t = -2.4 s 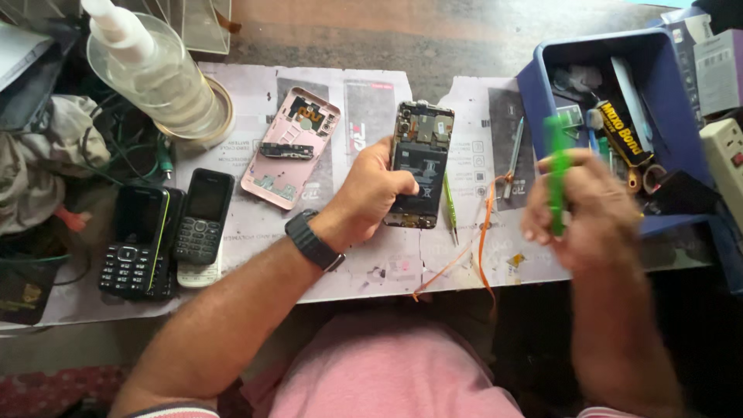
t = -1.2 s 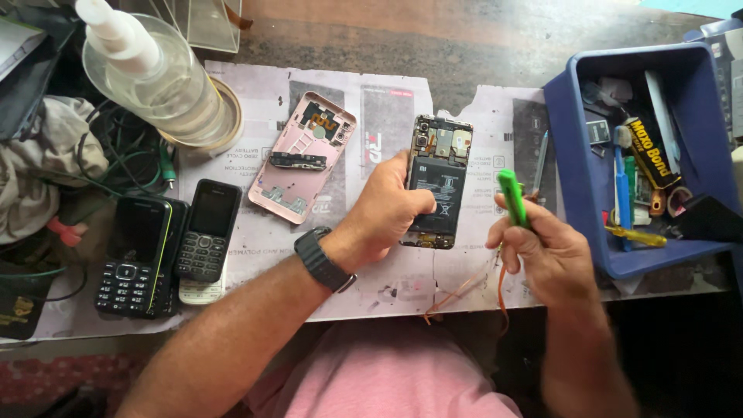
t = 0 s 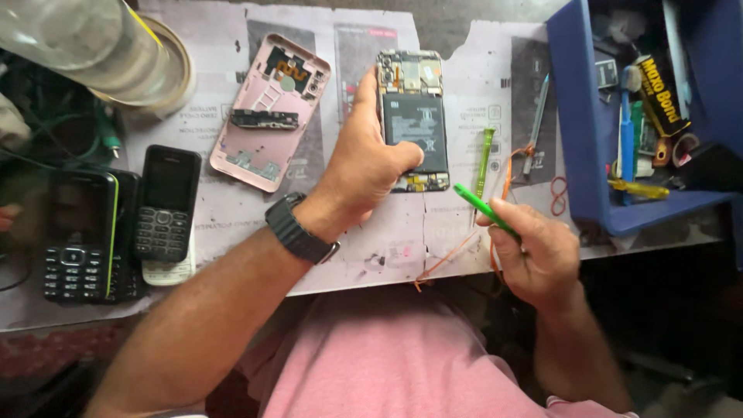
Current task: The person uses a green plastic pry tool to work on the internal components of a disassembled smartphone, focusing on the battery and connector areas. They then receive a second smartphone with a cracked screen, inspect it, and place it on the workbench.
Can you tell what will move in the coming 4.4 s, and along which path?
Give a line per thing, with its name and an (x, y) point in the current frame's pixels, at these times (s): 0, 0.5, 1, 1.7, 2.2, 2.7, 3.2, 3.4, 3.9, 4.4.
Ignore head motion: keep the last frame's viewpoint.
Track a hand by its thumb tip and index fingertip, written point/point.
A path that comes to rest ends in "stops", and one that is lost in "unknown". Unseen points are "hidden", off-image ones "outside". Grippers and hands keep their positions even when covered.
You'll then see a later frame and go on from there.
green utility knife pry tool: (493, 216) (476, 212) (468, 210) (465, 209) (467, 210) (468, 209) (470, 208) (479, 211) (471, 211) (471, 210)
left hand: (420, 150)/(396, 58) (419, 157)/(379, 49) (416, 155)/(375, 49) (414, 161)/(377, 49) (414, 158)/(381, 50) (413, 159)/(380, 52) stops
right hand: (492, 227)/(497, 202) (481, 222)/(492, 210) (475, 222)/(482, 209) (472, 222)/(478, 207) (477, 223)/(482, 210) (477, 221)/(482, 209) (484, 216)/(486, 208) (487, 218)/(496, 207) (476, 219)/(486, 206) (478, 221)/(490, 209)

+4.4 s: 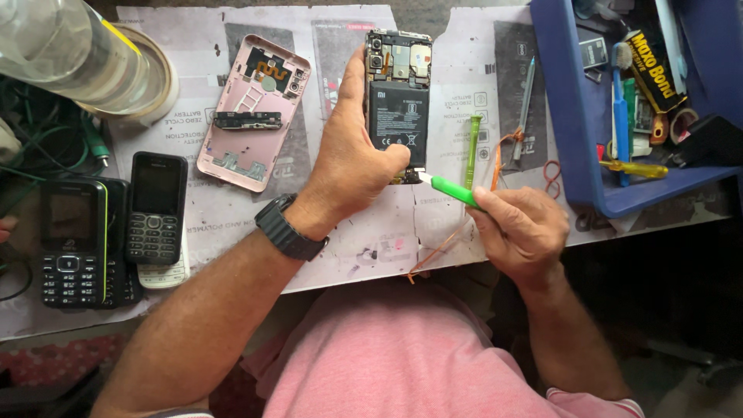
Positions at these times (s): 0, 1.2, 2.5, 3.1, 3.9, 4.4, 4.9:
opened smartphone with exposed battery: (397, 107) (416, 126) (421, 131) (422, 132) (423, 131) (418, 124) (418, 123)
green utility knife pry tool: (462, 195) (558, 97) (506, 83) (503, 81) (495, 79) (545, 86) (540, 79)
left hand: (398, 145)/(360, 41) (405, 112)/(419, 94) (397, 135)/(428, 93) (399, 135)/(429, 89) (399, 134)/(428, 88) (394, 126)/(421, 83) (395, 126)/(422, 83)
right hand: (470, 205)/(480, 193) (541, 96)/(540, 87) (504, 83)/(496, 76) (507, 73)/(494, 79) (510, 63)/(494, 80) (534, 77)/(526, 80) (535, 69)/(525, 80)

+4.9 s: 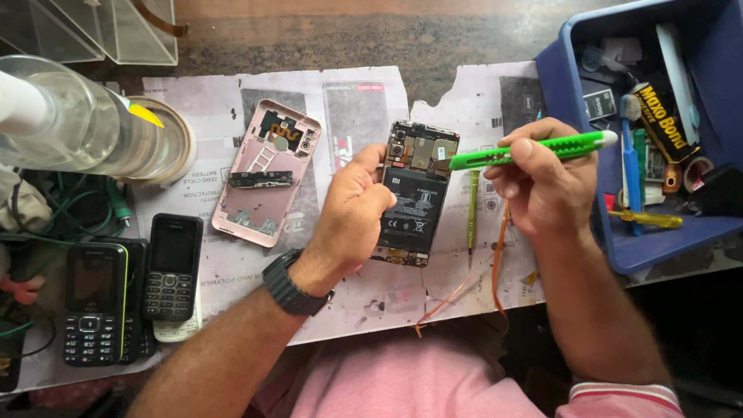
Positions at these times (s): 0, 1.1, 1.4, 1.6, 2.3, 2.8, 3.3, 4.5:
green utility knife pry tool: (528, 151) (635, 176) (636, 178) (636, 181) (634, 184) (632, 182) (627, 181) (551, 154)
right hand: (523, 142)/(514, 151) (660, 177)/(638, 156) (660, 178)/(638, 160) (656, 178)/(634, 161) (647, 179)/(627, 165) (647, 177)/(624, 163) (637, 174)/(620, 163) (546, 148)/(544, 138)

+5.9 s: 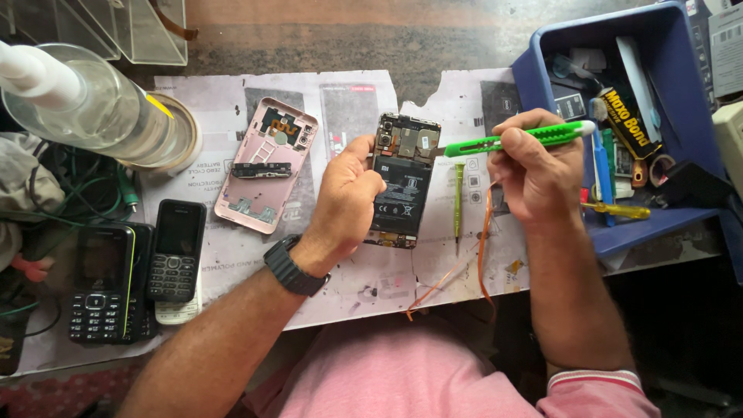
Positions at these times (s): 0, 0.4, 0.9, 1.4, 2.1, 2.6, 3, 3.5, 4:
green utility knife pry tool: (514, 140) (514, 148) (507, 140) (500, 138) (457, 136) (433, 145) stops
left hand: (380, 184)/(402, 148) (380, 181)/(400, 147) (380, 182)/(400, 146) (379, 182)/(401, 148) (383, 173)/(395, 141) (384, 171)/(394, 142) (384, 173)/(395, 146) (396, 170)/(402, 141) (393, 176)/(399, 146)
right hand: (512, 132)/(508, 132) (503, 153)/(505, 139) (504, 134)/(500, 132) (507, 126)/(498, 132) (456, 146)/(445, 133) (432, 166)/(422, 146) (459, 151)/(469, 144) (446, 203)/(454, 186) (465, 213)/(473, 203)

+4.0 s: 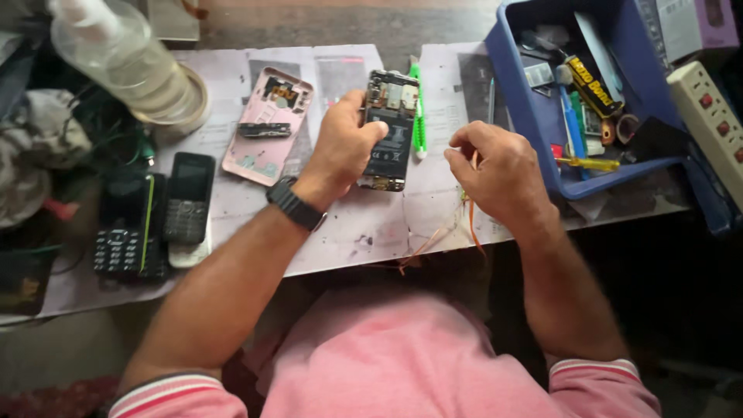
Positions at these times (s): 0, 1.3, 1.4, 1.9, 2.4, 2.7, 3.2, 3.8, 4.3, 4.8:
opened smartphone with exposed battery: (389, 131) (389, 134) (390, 132) (388, 132) (385, 126) (379, 125) (377, 127) (379, 125) (376, 125) (366, 124)
green utility knife pry tool: (419, 109) (419, 109) (419, 109) (419, 109) (419, 109) (419, 109) (420, 94) (441, 156) stops
left hand: (384, 127)/(388, 103) (382, 132)/(388, 113) (380, 132)/(388, 112) (375, 135)/(387, 113) (374, 116)/(397, 105) (375, 122)/(393, 103) (381, 119)/(398, 104) (381, 120)/(397, 107) (380, 121)/(398, 109) (369, 116)/(387, 104)
right hand: (448, 153)/(455, 144) (449, 92)/(452, 93) (453, 91)/(454, 91) (437, 103)/(444, 99) (461, 91)/(471, 87) (468, 156)/(471, 139) (417, 116)/(423, 79) (439, 148)/(434, 142) (541, 110)/(544, 94) (451, 143)/(456, 126)

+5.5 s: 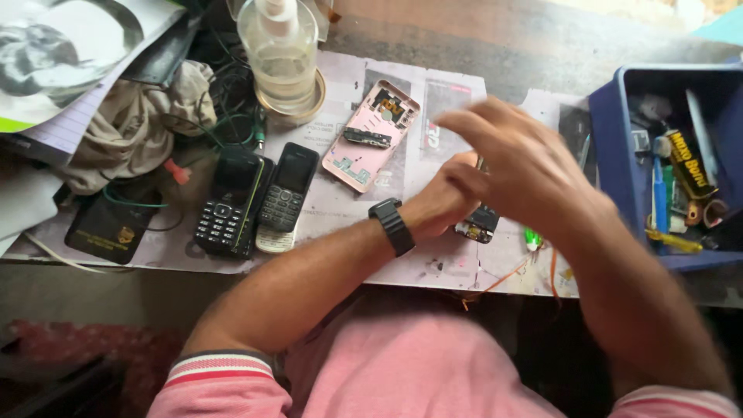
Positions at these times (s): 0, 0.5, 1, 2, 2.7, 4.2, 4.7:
opened smartphone with exposed battery: (481, 215) (496, 211) (486, 208) (488, 177) (488, 176) (475, 173) (474, 180)
thin yellow-green screwdriver: (575, 220) (575, 220) (575, 220) (575, 220) hidden (599, 232) (573, 242)
pink phone back cover: (370, 136) (365, 127) (360, 151) stops
left hand: (500, 180)/(509, 175) (506, 205)/(511, 203) (500, 189)/(514, 186) (488, 175)/(505, 159) (487, 173)/(504, 162) (476, 163)/(495, 159) (471, 162)/(498, 167)
right hand: (451, 175)/(447, 123) (396, 130)/(366, 88) (402, 127)/(377, 82) (548, 230)/(571, 208) (537, 222)/(565, 191) (571, 228)/(577, 222) (547, 242)/(548, 230)

